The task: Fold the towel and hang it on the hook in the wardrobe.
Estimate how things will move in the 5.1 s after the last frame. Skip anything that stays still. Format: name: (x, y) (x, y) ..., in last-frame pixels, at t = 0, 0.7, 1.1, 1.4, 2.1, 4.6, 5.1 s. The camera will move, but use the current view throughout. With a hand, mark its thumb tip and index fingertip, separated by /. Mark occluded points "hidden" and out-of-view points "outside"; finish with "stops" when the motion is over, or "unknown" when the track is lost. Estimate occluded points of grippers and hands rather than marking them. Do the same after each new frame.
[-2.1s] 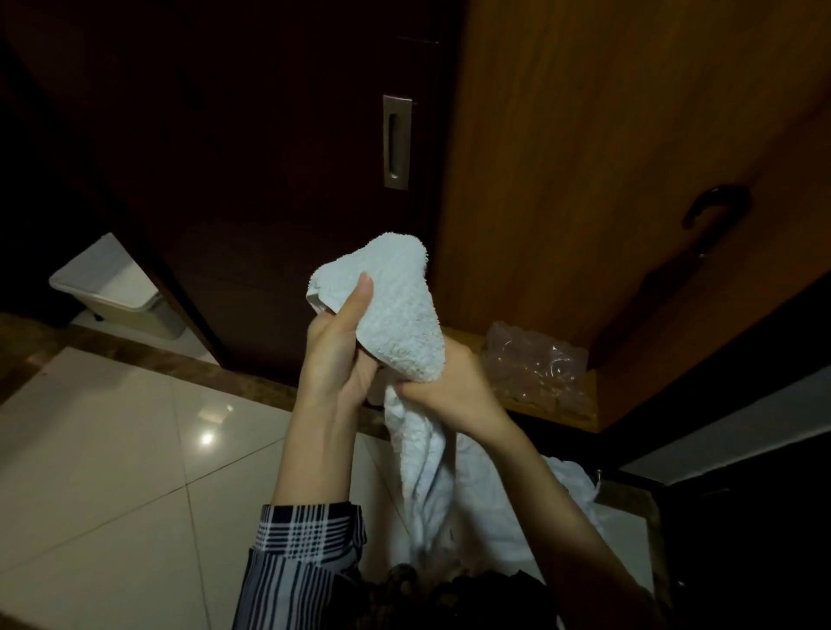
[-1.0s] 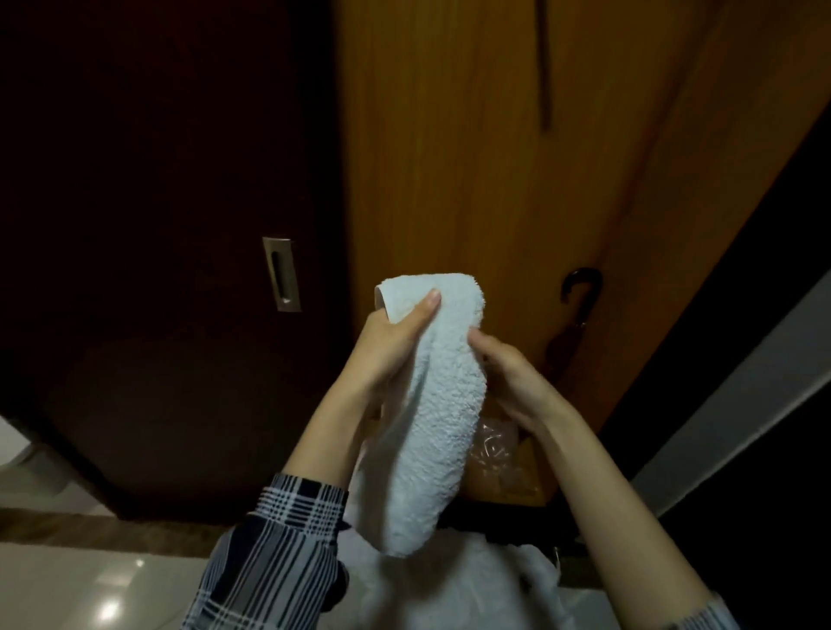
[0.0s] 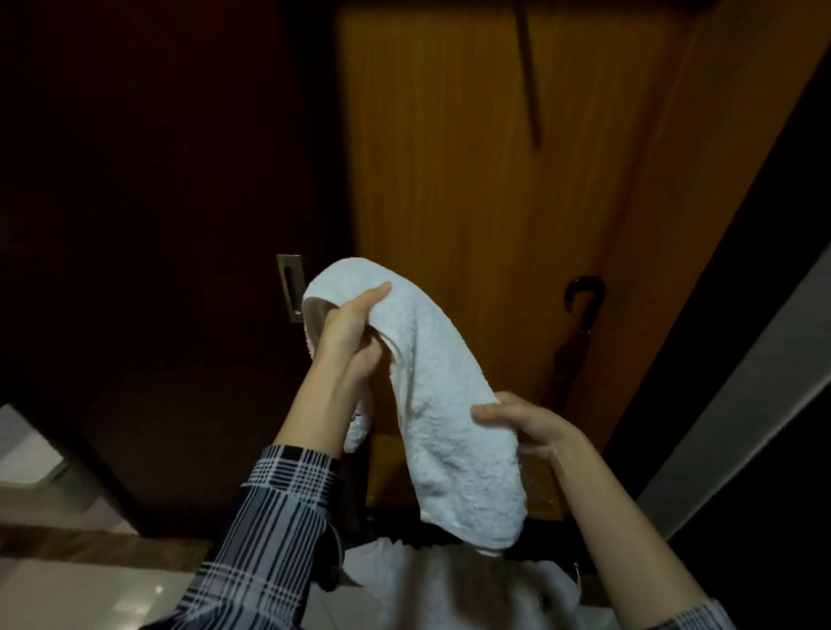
white hand towel: (415, 338) (304, 357) (266, 360) (243, 356) (256, 351) (379, 398) (427, 414)
left hand: (398, 291)/(399, 294) (256, 328)/(265, 332) (232, 339)/(243, 341) (197, 343)/(205, 344) (201, 359)/(194, 352) (261, 371)/(268, 399) (332, 384)/(355, 389)
right hand: (470, 423)/(443, 414) (497, 458)/(444, 455) (394, 448)/(396, 439) (410, 429)/(402, 402) (466, 374)/(459, 357) (560, 394)/(565, 387) (628, 461)/(621, 448)

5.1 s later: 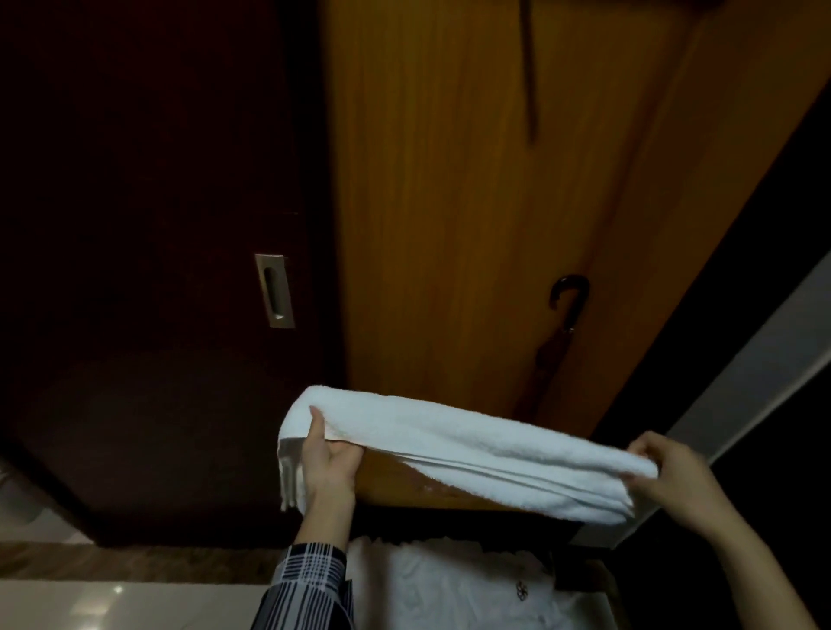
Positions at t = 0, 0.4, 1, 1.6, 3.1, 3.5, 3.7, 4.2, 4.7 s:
white hand towel: (428, 435) (498, 382) (588, 253) (638, 104) outside outside outside (504, 2) (511, 12)
left hand: (324, 403)/(347, 405) (444, 338)/(464, 332) (544, 233)/(548, 218) (618, 143)/(560, 71) unknown
right hand: (636, 483)/(632, 472) (581, 532)/(572, 493) (561, 290)/(554, 258) (604, 135)/(611, 126) outside unknown

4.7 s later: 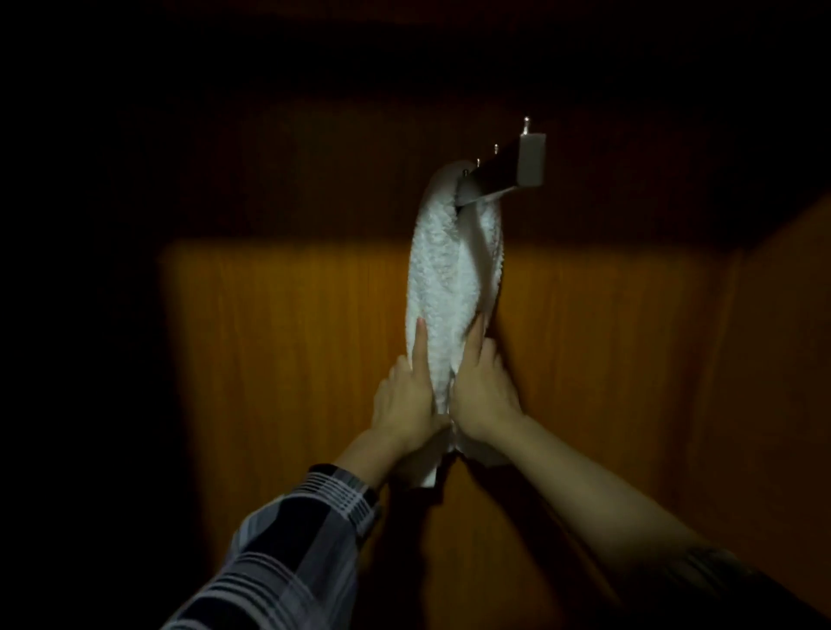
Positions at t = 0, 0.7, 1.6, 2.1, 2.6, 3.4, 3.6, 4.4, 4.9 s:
white hand towel: (449, 286) (384, 460) stops
left hand: (461, 406)/(416, 317) outside unknown
right hand: (448, 379)/(480, 314) outside unknown

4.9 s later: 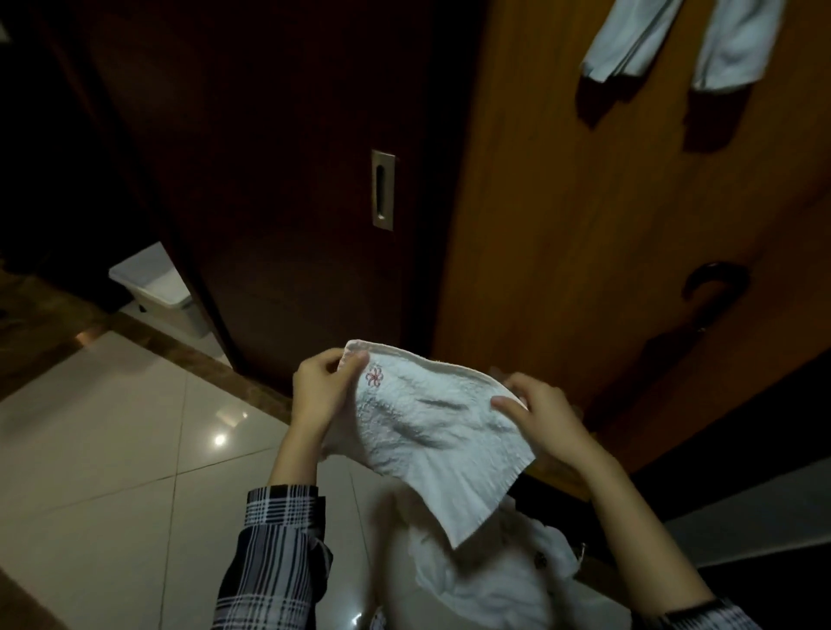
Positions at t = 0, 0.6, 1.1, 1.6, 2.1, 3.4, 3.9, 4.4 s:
small white washcloth: (435, 429) (432, 441) (428, 449) (410, 436) (408, 418) (379, 418) (371, 432) (388, 424)
left hand: (365, 354)/(366, 370) (423, 355)/(453, 364) (429, 356)/(453, 369) (399, 360)/(416, 382) (377, 356)/(392, 356) (388, 348)/(422, 360) (383, 360)/(408, 360) (420, 409)/(414, 354)
right hand: (491, 395)/(495, 398) (452, 377)/(451, 370) (437, 362)/(440, 373) (439, 410)/(452, 399) (449, 393)/(417, 351) (396, 372)/(423, 361) (399, 385)/(409, 329) (420, 348)/(410, 341)

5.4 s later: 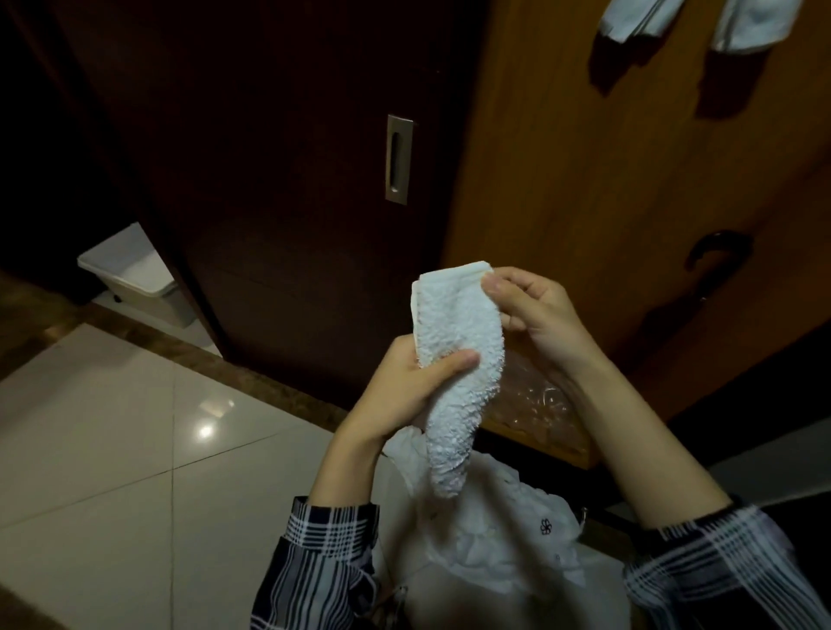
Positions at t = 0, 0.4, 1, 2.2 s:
small white washcloth: (458, 370) (443, 372) (373, 383) (500, 307)
left hand: (475, 354)/(480, 344) (443, 314)/(445, 304) (307, 330)/(314, 337) (448, 257)/(373, 175)
right hand: (475, 280)/(468, 281) (441, 363)/(419, 372) (458, 439)/(456, 417) (503, 332)/(518, 336)

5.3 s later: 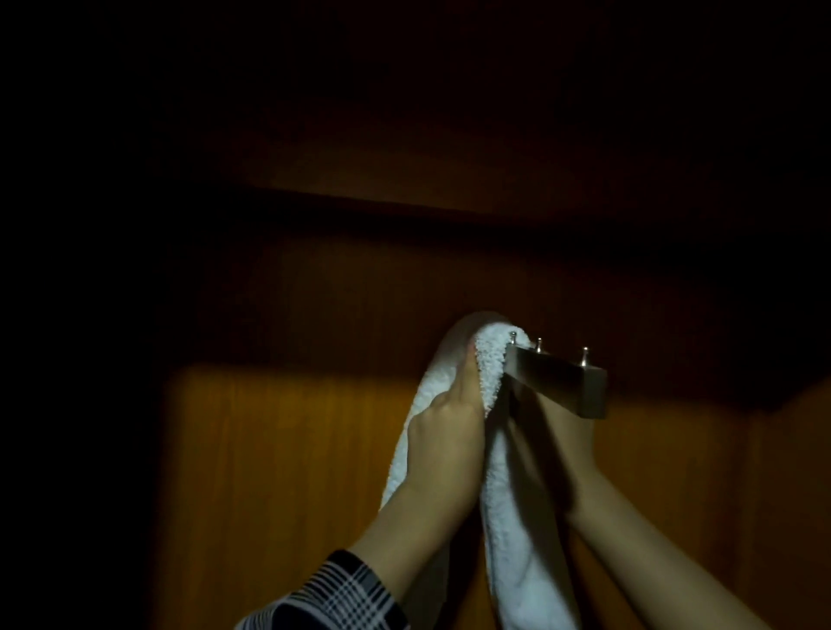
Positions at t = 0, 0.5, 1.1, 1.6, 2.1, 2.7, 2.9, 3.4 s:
small white washcloth: hidden (492, 368) (492, 391) hidden hidden hidden hidden hidden

